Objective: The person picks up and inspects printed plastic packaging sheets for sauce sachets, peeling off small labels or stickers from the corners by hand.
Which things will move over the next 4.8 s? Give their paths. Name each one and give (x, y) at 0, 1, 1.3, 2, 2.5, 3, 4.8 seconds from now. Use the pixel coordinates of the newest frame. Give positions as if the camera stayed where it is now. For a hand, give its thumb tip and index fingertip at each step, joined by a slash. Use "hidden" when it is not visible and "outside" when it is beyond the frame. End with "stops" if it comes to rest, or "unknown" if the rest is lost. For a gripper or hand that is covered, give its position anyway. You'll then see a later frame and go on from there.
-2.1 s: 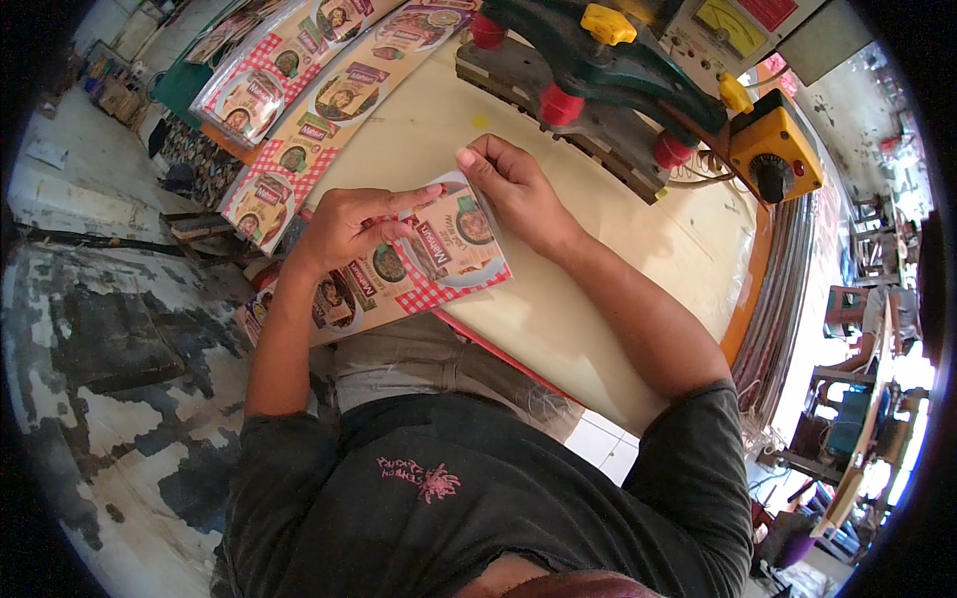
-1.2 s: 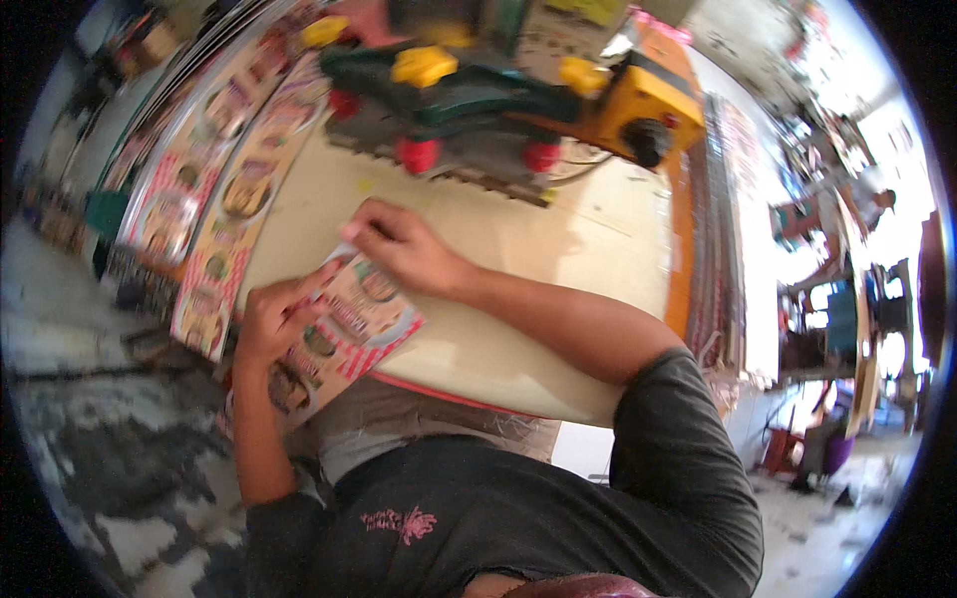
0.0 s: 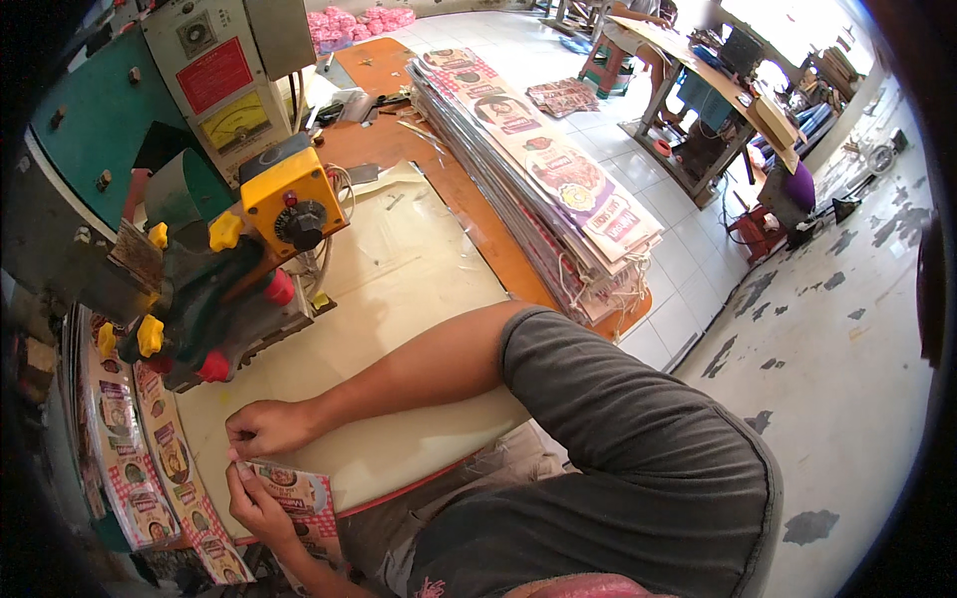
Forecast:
long printed Mahsuri sauce sachet packaging sheet: (304, 516) (303, 525) (296, 523) (282, 527) (280, 528) (287, 538) (291, 542)
left hand: (241, 469)/(234, 452) (240, 480)/(242, 467) (227, 484)/(230, 470) (214, 488)/(217, 477) (211, 478)/(216, 475) (212, 476)/(215, 471) (213, 492)/(226, 488)
right hand: (237, 458)/(249, 448) (241, 467)/(247, 463) (233, 457)/(244, 460) (235, 449)/(250, 460) (240, 434)/(261, 440) (261, 476)/(289, 470) (278, 516)/(282, 503)

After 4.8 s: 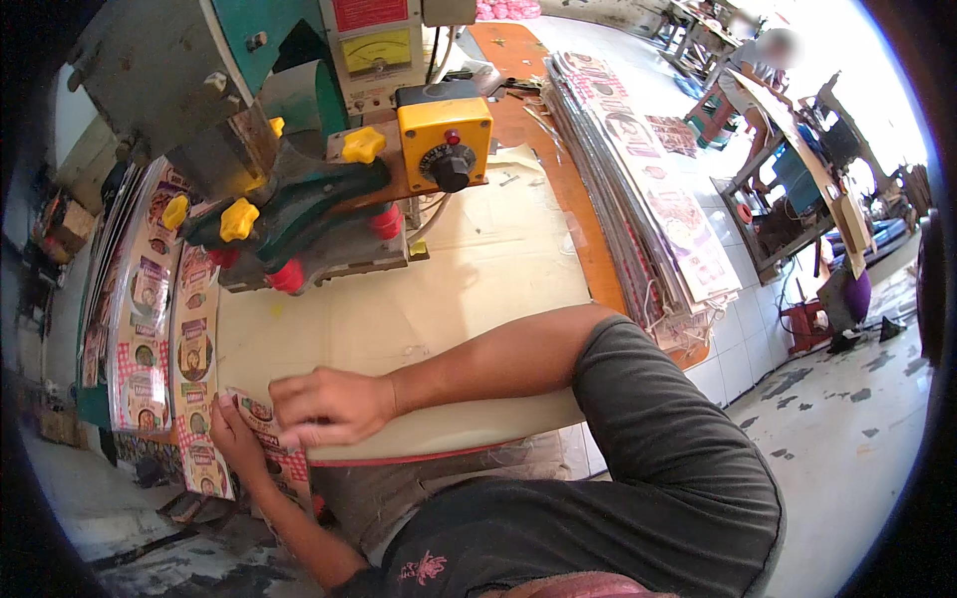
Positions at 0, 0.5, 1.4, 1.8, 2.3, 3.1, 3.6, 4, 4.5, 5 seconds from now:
long printed Mahsuri sauce sachet packaging sheet: (284, 471) (283, 458) (283, 456) (282, 457) (283, 460) (221, 524) (212, 565) (203, 551) (174, 486) (158, 514)
left hand: (224, 398)/(237, 399) (221, 397)/(232, 395) (221, 394)/(234, 397) (221, 394)/(235, 397) (225, 395)/(235, 394) (131, 526)/(144, 514) unknown
right hand: (297, 444)/(304, 432) (288, 405)/(291, 381) (295, 423)/(265, 396) (296, 425)/(282, 405) (293, 431)/(294, 409) (291, 434)/(299, 419) (338, 488)/(294, 454) (361, 507)/(304, 479) (347, 495)/(303, 470) (292, 438)/(287, 435)

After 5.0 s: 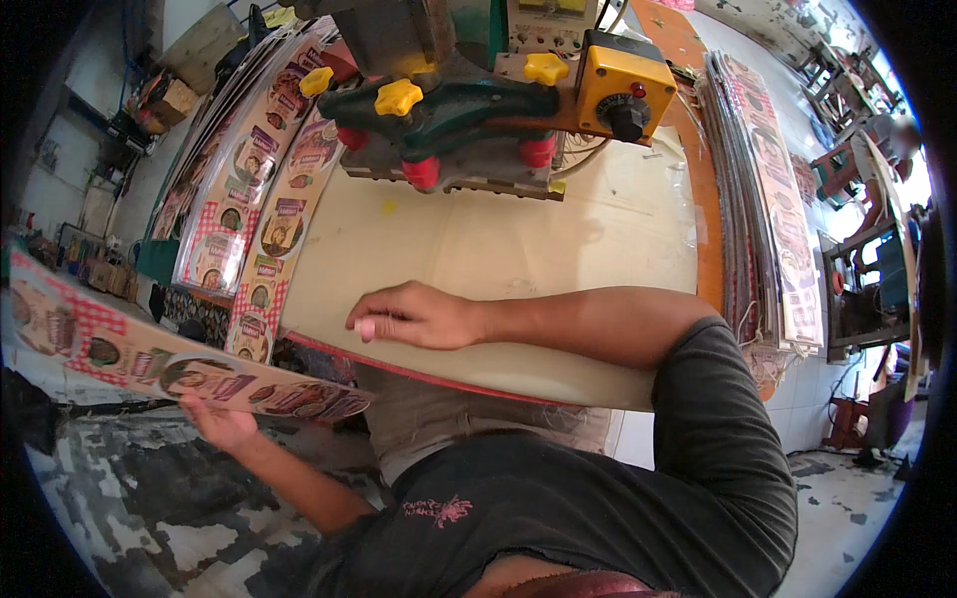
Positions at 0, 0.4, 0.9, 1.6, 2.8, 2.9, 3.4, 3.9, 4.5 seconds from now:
long printed Mahsuri sauce sachet packaging sheet: (187, 374) (219, 358) (253, 334) (283, 377) (397, 391) stops
left hand: (189, 401)/(184, 374) (164, 391)/(168, 364) (195, 395)/(190, 348) (194, 402)/(197, 379) (369, 424)/(358, 405) (375, 424)/(364, 405) (385, 419)/(377, 397) (382, 416)/(379, 393) (381, 416)/(384, 392)
right hand: (367, 332)/(359, 329) (377, 319)/(358, 288) (387, 353)/(355, 320) (394, 334)/(375, 320) (452, 368)/(392, 337) (452, 361)/(388, 334) (459, 343)/(390, 325) (460, 338)/(392, 320) (463, 345)/(387, 323)

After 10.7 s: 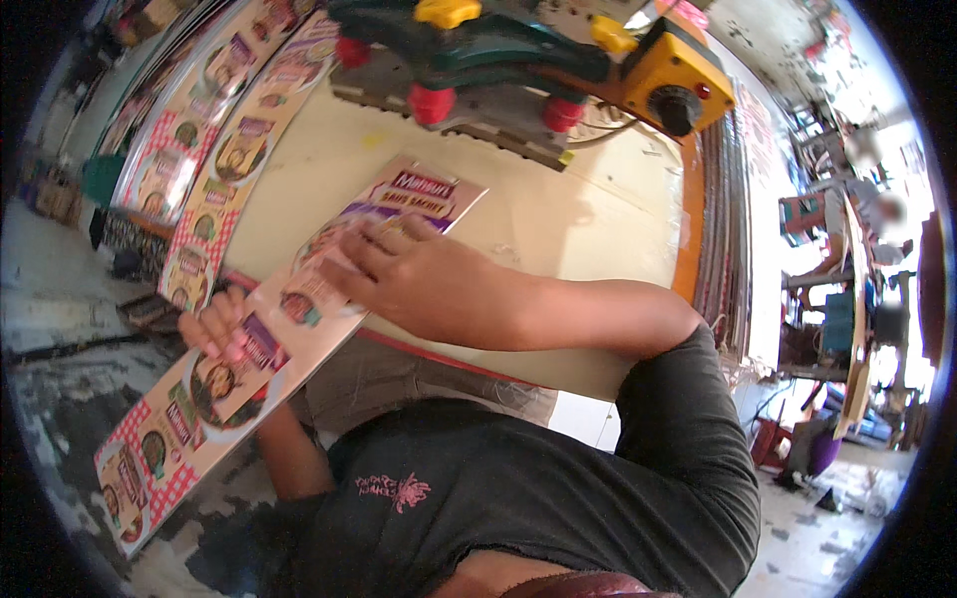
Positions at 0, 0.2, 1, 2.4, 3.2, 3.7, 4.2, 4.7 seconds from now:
long printed Mahsuri sauce sachet packaging sheet: (272, 332) (252, 294) (164, 309) (156, 319) (157, 324) (157, 324) (154, 326) (157, 313)
left hand: (201, 348)/(207, 342) (162, 335)/(183, 259) (158, 338)/(144, 316) (158, 341)/(139, 324) (162, 343)/(141, 325) (161, 342)/(136, 328) (155, 350)/(127, 334) (143, 353)/(121, 340)
right hand: (371, 304)/(338, 261) (351, 281)/(328, 229) (345, 241)/(356, 202) (361, 222)/(363, 221) (360, 223)/(363, 223) (364, 234)/(368, 227) (366, 246)/(370, 233) (366, 256)/(362, 235)

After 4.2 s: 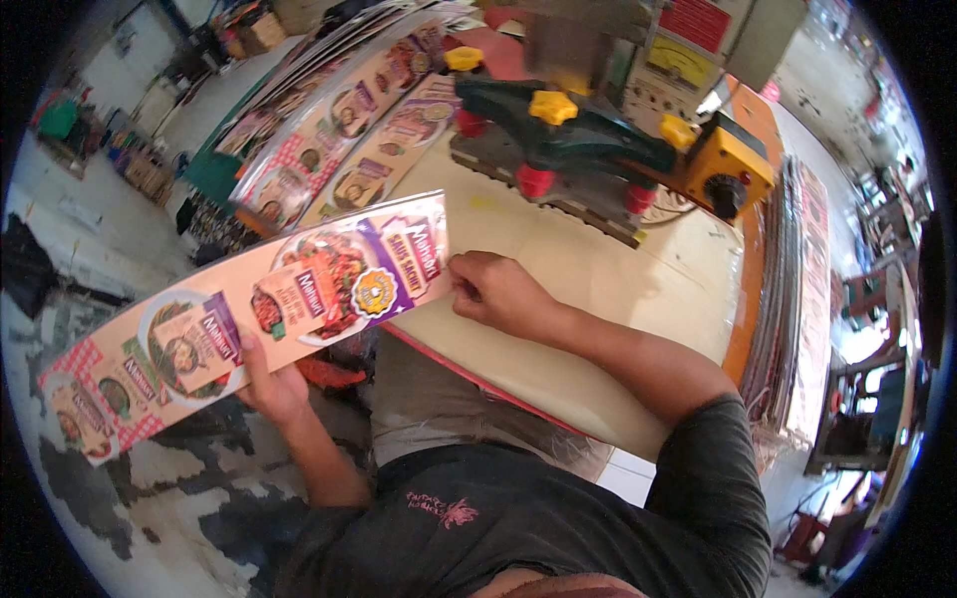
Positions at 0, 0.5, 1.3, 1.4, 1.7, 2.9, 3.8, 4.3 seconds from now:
long printed Mahsuri sauce sachet packaging sheet: (251, 317) (254, 307) (214, 332) (216, 330) (231, 325) (243, 318) (246, 319) (219, 333)
left hand: (243, 338)/(216, 317) (227, 337)/(204, 321) (198, 351)/(186, 334) (199, 350)/(186, 332) (206, 344)/(194, 324) (215, 334)/(200, 312) (218, 337)/(193, 316) (194, 348)/(177, 328)
right hand: (463, 295)/(468, 284) (460, 305)/(459, 285) (470, 270)/(479, 251) (471, 271)/(480, 254) (465, 268)/(462, 248) (444, 303)/(445, 307) (450, 298)/(441, 295) (469, 267)/(468, 269)

